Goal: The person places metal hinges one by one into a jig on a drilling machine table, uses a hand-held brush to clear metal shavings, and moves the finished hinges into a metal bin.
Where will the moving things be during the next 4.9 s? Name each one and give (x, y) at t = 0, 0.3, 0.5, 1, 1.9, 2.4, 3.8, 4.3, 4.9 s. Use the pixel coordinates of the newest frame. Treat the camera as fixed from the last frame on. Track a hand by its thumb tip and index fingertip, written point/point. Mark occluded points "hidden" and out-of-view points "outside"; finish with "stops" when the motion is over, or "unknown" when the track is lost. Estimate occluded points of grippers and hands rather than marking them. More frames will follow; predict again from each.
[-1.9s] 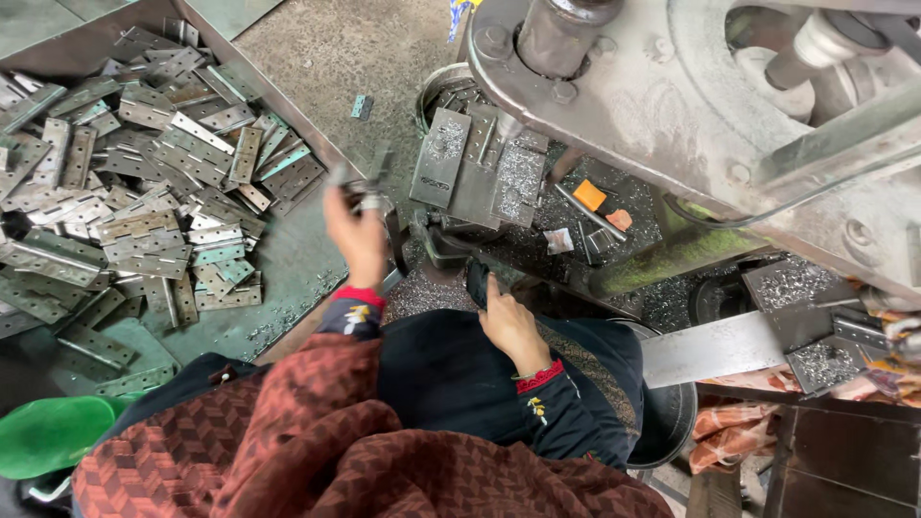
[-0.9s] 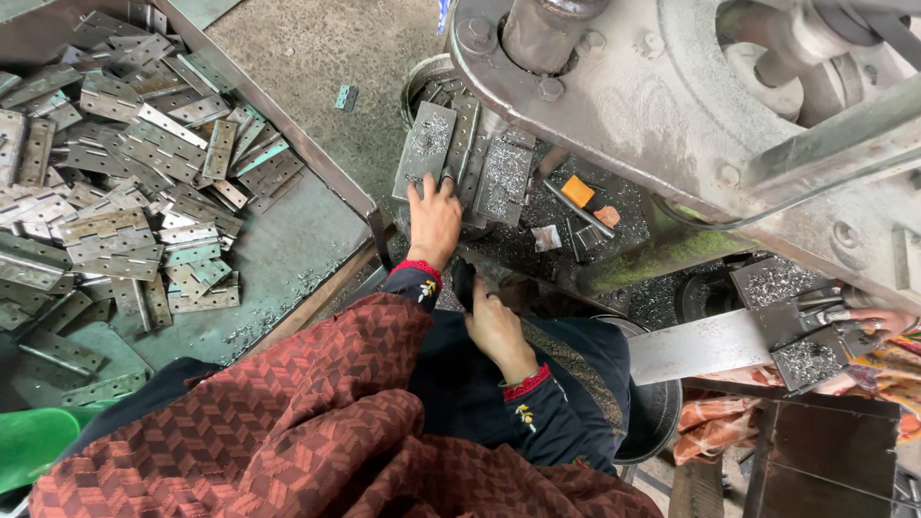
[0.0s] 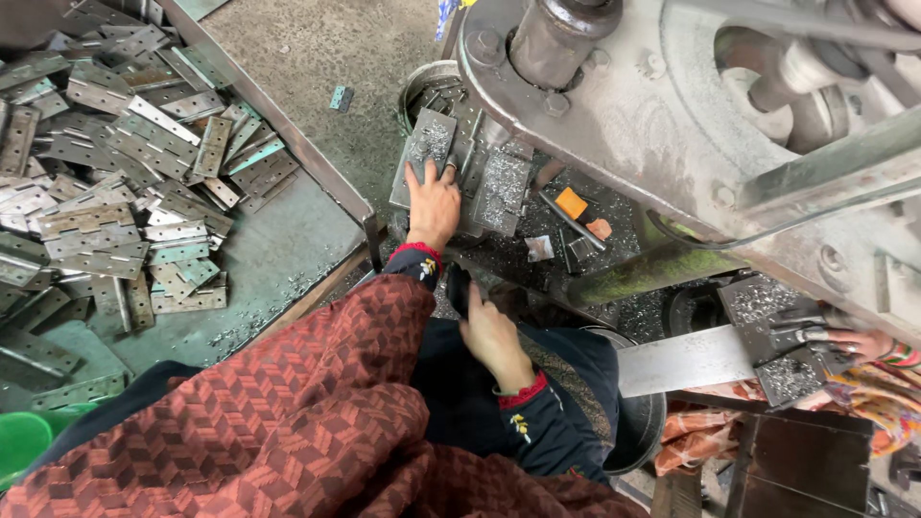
black cloth-wrapped lever handle: (458, 289) (452, 300) (457, 280) (455, 302) (459, 289) (474, 307) (474, 307) (456, 299) (455, 298)
steel hinge: (468, 155) (466, 150) (468, 146) (468, 146) (444, 209) (443, 197) (455, 188) (454, 187) (459, 172)
left hand: (453, 193)/(449, 192) (451, 186)/(446, 184) (451, 191)/(449, 183) (449, 185)/(445, 176) (432, 226)/(435, 206) (411, 205)/(405, 184) (440, 234)/(437, 225) (444, 222)/(439, 217) (450, 209)/(445, 207)
right hand: (462, 323)/(478, 281) (449, 335)/(470, 294) (463, 313)/(476, 272) (452, 332)/(471, 291) (451, 298)/(471, 269) (478, 212)/(487, 201) (452, 393)/(456, 367) (461, 328)/(470, 289) (460, 332)/(480, 293)

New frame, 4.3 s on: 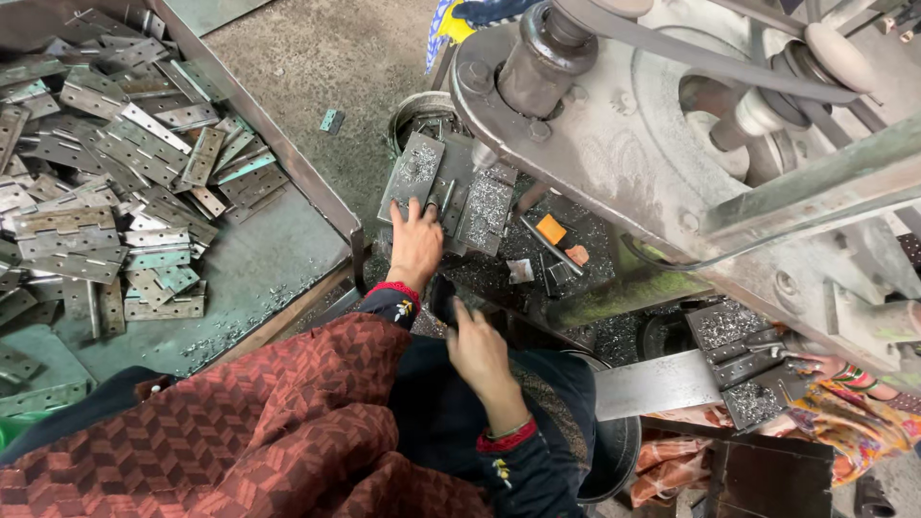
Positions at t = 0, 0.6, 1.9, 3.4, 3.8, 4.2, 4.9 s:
steel hinge: (446, 199) (452, 185) (465, 158) hidden hidden hidden hidden
steel hinge: hidden hidden hidden (206, 226) (372, 176) (452, 185) (452, 164)
left hand: (435, 231)/(430, 226) (441, 219)/(436, 218) (450, 193)/(445, 188) (248, 234)/(240, 218) (385, 188)/(380, 166) (442, 249)/(453, 231) (436, 222)/(434, 213)
right hand: (447, 331)/(457, 294) (444, 338)/(465, 302) (445, 351)/(464, 310) (455, 323)/(469, 286) (455, 328)/(470, 288) (451, 327)/(466, 288) (449, 313)/(467, 295)

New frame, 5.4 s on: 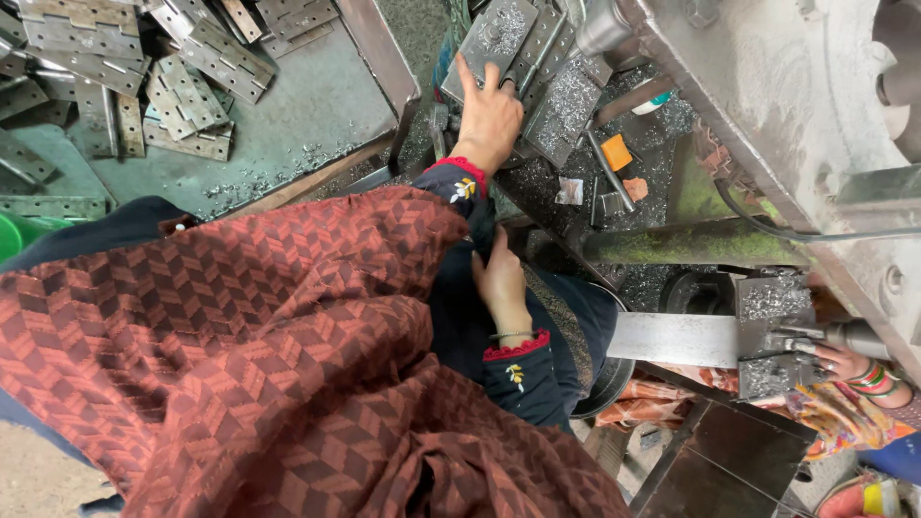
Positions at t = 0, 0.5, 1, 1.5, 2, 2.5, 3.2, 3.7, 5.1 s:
black cloth-wrapped lever handle: (482, 230) (482, 222) (483, 219) (482, 220) (481, 210) (483, 215) (483, 218) (485, 217) (504, 200)
steel hinge: (541, 55) (538, 59) (542, 53) (539, 55) (529, 68) (534, 60) (538, 65) (535, 62) (524, 95)
left hand: (503, 120)/(503, 110) (505, 118)/(500, 113) (505, 112)/(499, 106) (507, 105)/(501, 102) (504, 107)/(498, 100) (508, 107)/(501, 100) (511, 113)/(502, 109) (511, 107)/(504, 100) (485, 141)/(482, 134)
right hand: (475, 253)/(504, 223) (473, 256)/(501, 225) (476, 253)/(502, 221) (477, 250)/(503, 217) (480, 247)/(503, 212) (479, 248)/(504, 215) (477, 254)/(504, 225) (481, 249)/(505, 218) (496, 221)/(509, 212)

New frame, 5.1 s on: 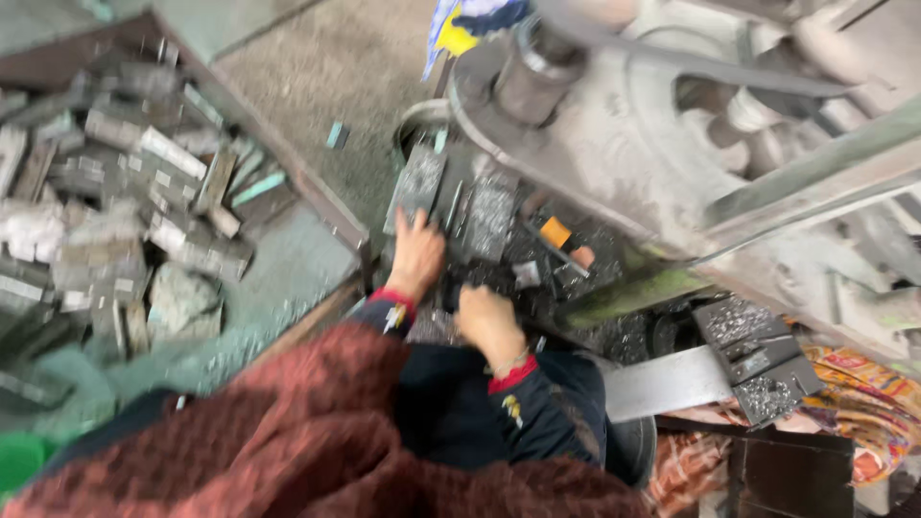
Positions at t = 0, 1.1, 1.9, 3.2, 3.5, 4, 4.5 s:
black cloth-wrapped lever handle: (455, 292) (470, 298) (470, 298) (451, 320) (452, 313) stops
steel hinge: (456, 209) (456, 239) (448, 227) (452, 212) (452, 208) (456, 202) (456, 188)
left hand: (436, 250)/(433, 246) (420, 246)/(425, 242) (435, 258)/(432, 250) (450, 244)/(444, 240) (450, 244)/(445, 238) (452, 232)/(447, 230) (448, 219)/(447, 216)
right hand: (459, 311)/(468, 301) (474, 251)/(479, 241) (453, 272)/(448, 249) (453, 347)/(473, 319) (454, 342)/(472, 314) stops

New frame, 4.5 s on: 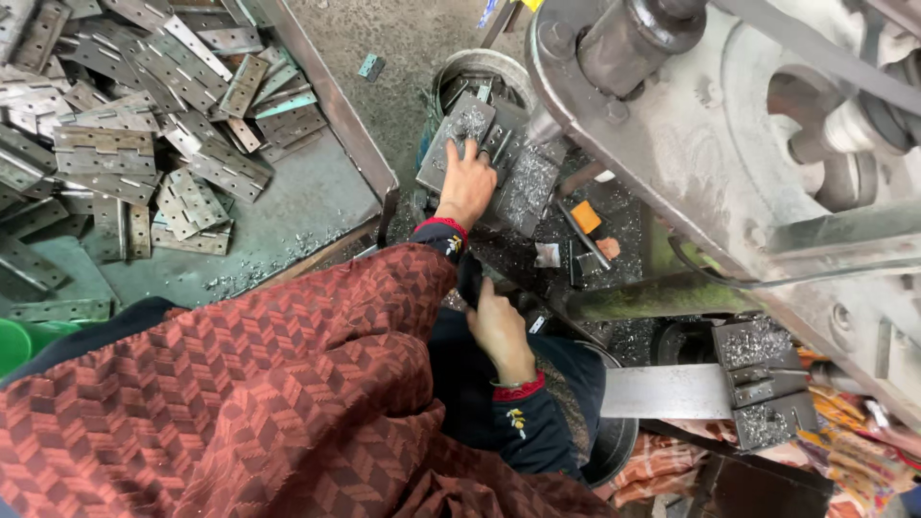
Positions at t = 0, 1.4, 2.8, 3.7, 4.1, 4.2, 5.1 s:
black cloth-wrapped lever handle: (469, 279) (472, 285) (480, 283) (471, 278) (463, 289) (469, 288) (456, 297)
steel hinge: hidden hidden (291, 176) (500, 150) (506, 137) (509, 141) (502, 147)
left hand: (484, 181)/(483, 177) (243, 201)/(222, 190) (288, 186)/(281, 174) (472, 212)/(467, 204) (478, 202)/(473, 194) (479, 200)/(473, 193) (481, 181)/(477, 173)
right hand: (470, 315)/(491, 281) (478, 310)/(497, 276) (482, 308)/(501, 276) (471, 305)/(492, 270) (455, 323)/(487, 286) (462, 320)/(490, 284) (449, 330)/(477, 294)

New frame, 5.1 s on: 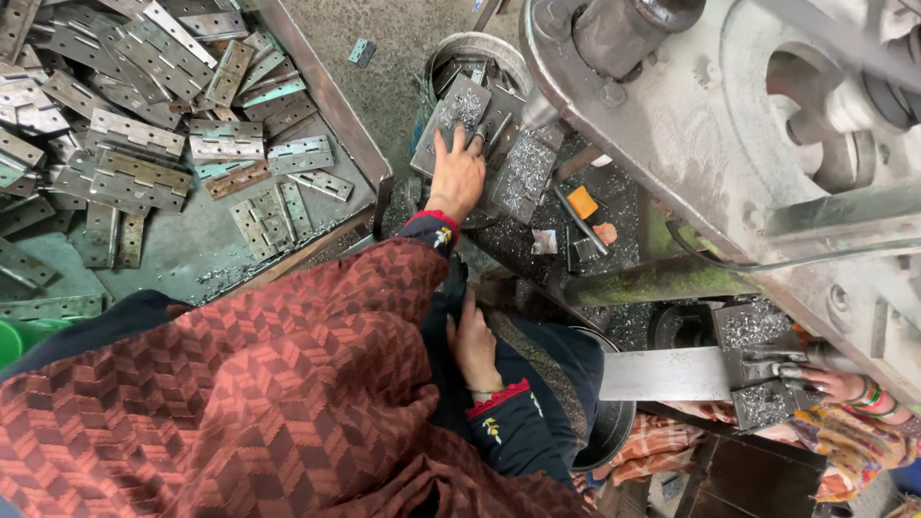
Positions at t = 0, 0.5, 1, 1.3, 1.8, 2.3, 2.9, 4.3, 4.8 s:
black cloth-wrapped lever handle: (455, 286) (455, 285) (460, 273) (457, 271) (459, 272) (461, 266) (462, 267) (454, 281) (453, 284)
steel hinge: (498, 134) (505, 125) (487, 157) (486, 160) (482, 174) (479, 179) (471, 201) (484, 156) (490, 148)
left hand: (478, 168)/(473, 161) (483, 161)/(479, 152) (459, 203)/(457, 192) (458, 215)/(455, 200) (448, 223)/(454, 193) (442, 214)/(450, 197) (447, 220)/(457, 198) (471, 191)/(464, 186) (475, 178)/(469, 171)
right hand: (448, 319)/(476, 283) (450, 317)/(477, 280) (460, 305)/(482, 269) (457, 305)/(480, 269) (461, 308)/(481, 269) (465, 298)/(483, 263) (459, 293)/(477, 268) (448, 320)/(477, 279) (449, 320)/(476, 282)

